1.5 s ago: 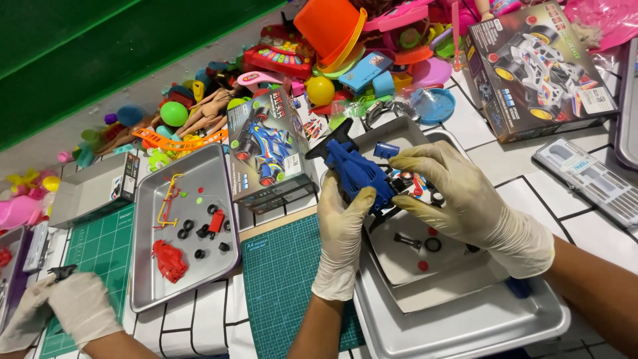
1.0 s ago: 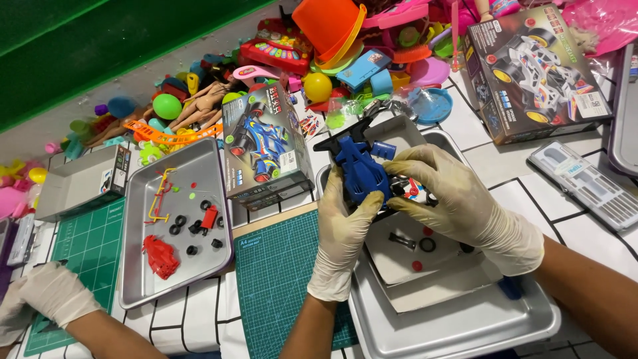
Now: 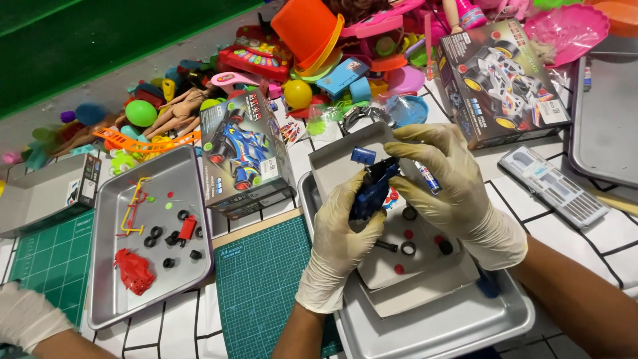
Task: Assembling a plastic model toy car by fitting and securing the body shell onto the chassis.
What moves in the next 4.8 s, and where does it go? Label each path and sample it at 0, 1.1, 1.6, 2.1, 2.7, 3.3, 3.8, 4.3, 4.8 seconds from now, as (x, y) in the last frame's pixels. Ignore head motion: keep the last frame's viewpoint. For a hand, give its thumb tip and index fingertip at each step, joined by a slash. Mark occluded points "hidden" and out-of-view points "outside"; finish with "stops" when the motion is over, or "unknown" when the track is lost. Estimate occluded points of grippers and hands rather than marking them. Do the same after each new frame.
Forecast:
blue toy car with black chassis: (372, 191) (314, 170) (308, 169) (319, 177) (329, 187) (327, 184) (328, 186) (303, 167) (308, 166)
left hand: (384, 210)/(368, 174) (329, 179)/(304, 162) (327, 182)/(304, 166) (347, 187)/(315, 166) (354, 190)/(334, 170) (349, 188)/(326, 167) (339, 183)/(305, 164) (316, 181)/(294, 161) (326, 181)/(304, 162)
right hand: (388, 178)/(389, 149) (398, 201)/(397, 190) (396, 201)/(397, 189) (378, 190)/(380, 176) (372, 198)/(373, 189) (371, 200)/(374, 186) (371, 200)/(371, 186) (397, 191)/(401, 183) (390, 190)/(395, 186)

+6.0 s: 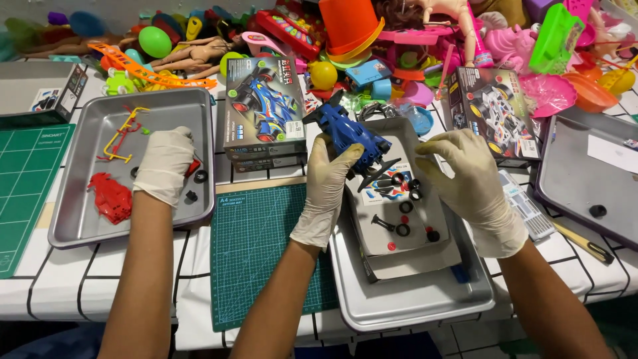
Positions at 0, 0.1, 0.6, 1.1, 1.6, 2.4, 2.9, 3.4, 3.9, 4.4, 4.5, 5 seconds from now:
blue toy car with black chassis: (349, 137) (350, 137) (346, 137) (322, 132) (324, 143) (350, 145) (351, 151) (350, 152) (351, 145) (354, 144) stops
small blue plastic rear wing: hidden hidden hidden (383, 144) (401, 139) (403, 156) (397, 160) (401, 158) (404, 152) (404, 147) stops
left hand: (366, 143)/(345, 125) (366, 145)/(343, 127) (371, 151)/(341, 128) (348, 143)/(313, 123) (359, 159)/(331, 139) (372, 164)/(348, 139) (381, 167)/(357, 140) (383, 169)/(357, 141) (372, 164)/(350, 142) (373, 157)/(346, 131) stops
right hand: (416, 161)/(417, 150) (399, 170)/(402, 155) (371, 169)/(380, 155) (393, 153)/(389, 135) (391, 150)/(396, 120) (391, 169)/(397, 131) (389, 167)/(397, 138) (390, 166)/(401, 136) (393, 162)/(406, 127) (398, 157)/(407, 125) stops

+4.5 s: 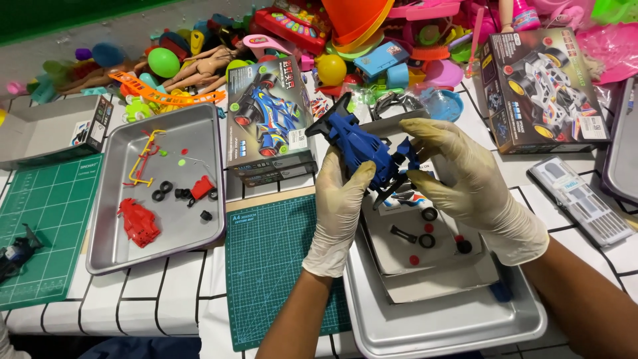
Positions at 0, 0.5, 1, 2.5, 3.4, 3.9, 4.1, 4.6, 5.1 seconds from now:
blue toy car with black chassis: (360, 150) (358, 149) (350, 158) (361, 163) (356, 161) (352, 157) stops
small blue plastic rear wing: (408, 155) (408, 151) (407, 153) (396, 161) (399, 164) (409, 155) (409, 156) (414, 162) (421, 156)
left hand: (379, 162)/(351, 131) (378, 164)/(348, 131) (383, 162)/(344, 129) (351, 167)/(355, 164) (355, 161)/(358, 159) (380, 166)/(358, 145) (376, 167)/(359, 151) (383, 166)/(361, 143) (339, 164)/(352, 161)
right hand: (404, 169)/(408, 128) (405, 166)/(410, 130) (409, 169)/(412, 128) (397, 177)/(400, 139) (400, 177)/(403, 142) (409, 173)/(412, 128) (405, 175)/(406, 137) (413, 164)/(411, 141) (426, 153)/(422, 156)

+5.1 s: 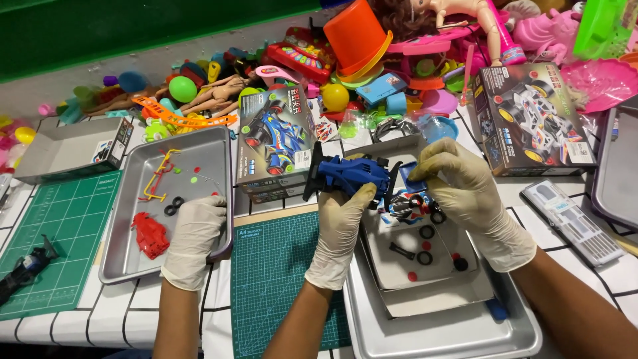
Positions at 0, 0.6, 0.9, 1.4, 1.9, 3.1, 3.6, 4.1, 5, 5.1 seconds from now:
blue toy car with black chassis: (351, 177) (353, 180) (367, 183) (414, 178) (405, 212) (399, 206) (400, 202) (405, 203) (397, 197) (396, 197)
small blue plastic rear wing: (413, 177) (406, 150) (405, 147) (440, 125) (419, 141) (421, 161) (432, 152) (445, 164) (439, 154) (438, 154)
left hand: (340, 184)/(352, 182) (340, 180)/(344, 175) (352, 198)/(363, 193) (348, 216)/(381, 155) (415, 213)/(398, 183) (417, 200)/(396, 173) (419, 203)/(400, 175) (416, 210)/(394, 175) (413, 211)/(397, 180) (414, 210)/(397, 180)
right hand: (418, 174)/(413, 176) (397, 183)/(405, 144) (399, 196)/(407, 143) (432, 160)/(437, 114) (425, 167)/(423, 129) (426, 166)/(407, 170) (437, 157)/(422, 163) (451, 169)/(451, 147) (421, 182)/(428, 161) (419, 183)/(428, 161)

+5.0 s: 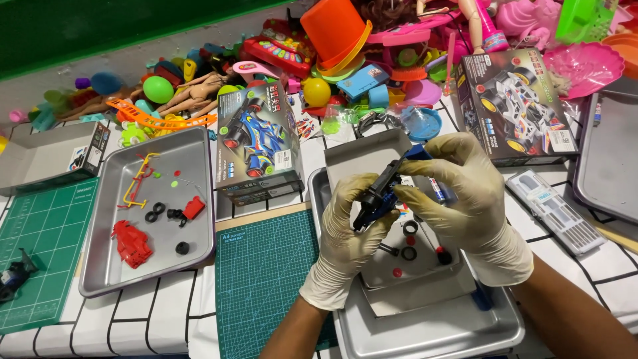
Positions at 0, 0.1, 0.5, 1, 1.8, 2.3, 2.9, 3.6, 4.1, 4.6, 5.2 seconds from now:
small blue plastic rear wing: (417, 154) (416, 154) (415, 150) (400, 163) (388, 175) (390, 175) stops
left hand: (394, 212)/(375, 182) (394, 211)/(375, 182) (389, 208)/(366, 174) (386, 204)/(361, 173) (395, 207)/(371, 180) (393, 207)/(369, 181) (391, 208)/(368, 177) (388, 206)/(371, 181) stops
right hand: (399, 184)/(406, 161) (398, 184)/(406, 162) (406, 176)/(403, 162) (408, 177)/(411, 140) (391, 187)/(393, 158) (388, 187)/(390, 161) (392, 181)/(394, 160) (393, 191)/(387, 160) (396, 186)/(396, 162) (393, 182)/(395, 169) (395, 183)/(391, 173)

